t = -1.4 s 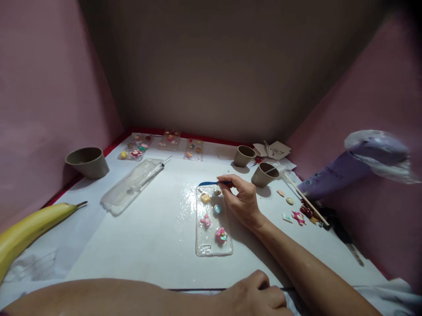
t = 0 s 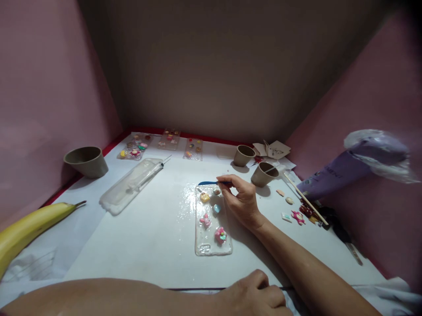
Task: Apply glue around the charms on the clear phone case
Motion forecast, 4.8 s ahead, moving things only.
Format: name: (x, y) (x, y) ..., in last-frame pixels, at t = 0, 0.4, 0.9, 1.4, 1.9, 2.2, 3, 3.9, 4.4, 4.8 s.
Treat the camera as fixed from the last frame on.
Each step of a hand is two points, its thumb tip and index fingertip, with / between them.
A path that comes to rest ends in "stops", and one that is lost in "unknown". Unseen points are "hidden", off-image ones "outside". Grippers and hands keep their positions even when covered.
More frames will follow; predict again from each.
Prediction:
blue plastic knife-shaped spatula: (214, 183) (235, 172) (239, 173) (239, 173) (238, 174) (238, 174) (238, 174) (234, 174) (214, 183) (212, 184)
right hand: (223, 185)/(217, 180) (242, 174)/(239, 169) (247, 174)/(242, 170) (246, 175)/(240, 171) (245, 175)/(240, 171) (245, 175)/(239, 171) (245, 175)/(240, 171) (242, 174)/(240, 170) (223, 185)/(218, 180) (222, 185)/(217, 181)

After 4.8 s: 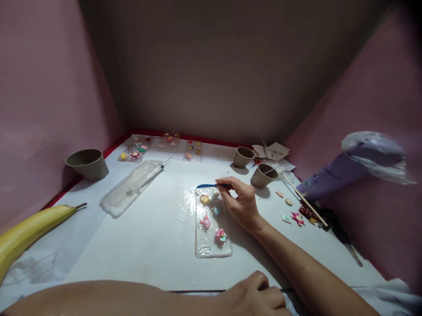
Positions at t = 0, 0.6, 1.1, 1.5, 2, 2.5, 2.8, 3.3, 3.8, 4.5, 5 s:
right hand: (222, 187)/(216, 183) (223, 187)/(217, 183) (223, 188)/(217, 183) (223, 187)/(218, 182) (223, 188)/(217, 183) (222, 189)/(216, 185) (223, 190)/(216, 187) (222, 192)/(213, 191) (223, 194)/(212, 195) stops

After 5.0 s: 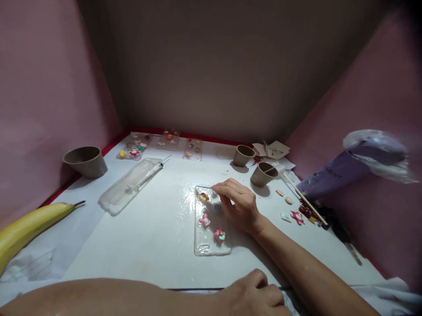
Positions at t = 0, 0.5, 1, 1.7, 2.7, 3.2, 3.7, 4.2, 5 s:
blue plastic knife-shaped spatula: (209, 187) (210, 187) (211, 185) (212, 186) (212, 186) (212, 186) (212, 186) (218, 181) (229, 180)
right hand: (222, 192)/(211, 193) (223, 192)/(212, 194) (223, 190)/(215, 189) (222, 188)/(216, 186) (222, 189)/(216, 186) (222, 190)/(215, 186) (222, 189)/(215, 186) (228, 185)/(222, 181) (237, 182)/(233, 180)

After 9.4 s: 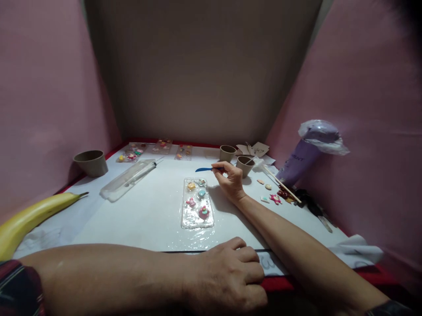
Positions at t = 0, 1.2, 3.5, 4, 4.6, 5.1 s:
blue plastic knife-shaped spatula: (209, 169) (213, 163) (222, 165) stops
left hand: (257, 300)/(251, 295) (263, 288)/(249, 279) unknown
right hand: (216, 169)/(213, 167) (218, 163)/(219, 161) (228, 166)/(224, 162) stops

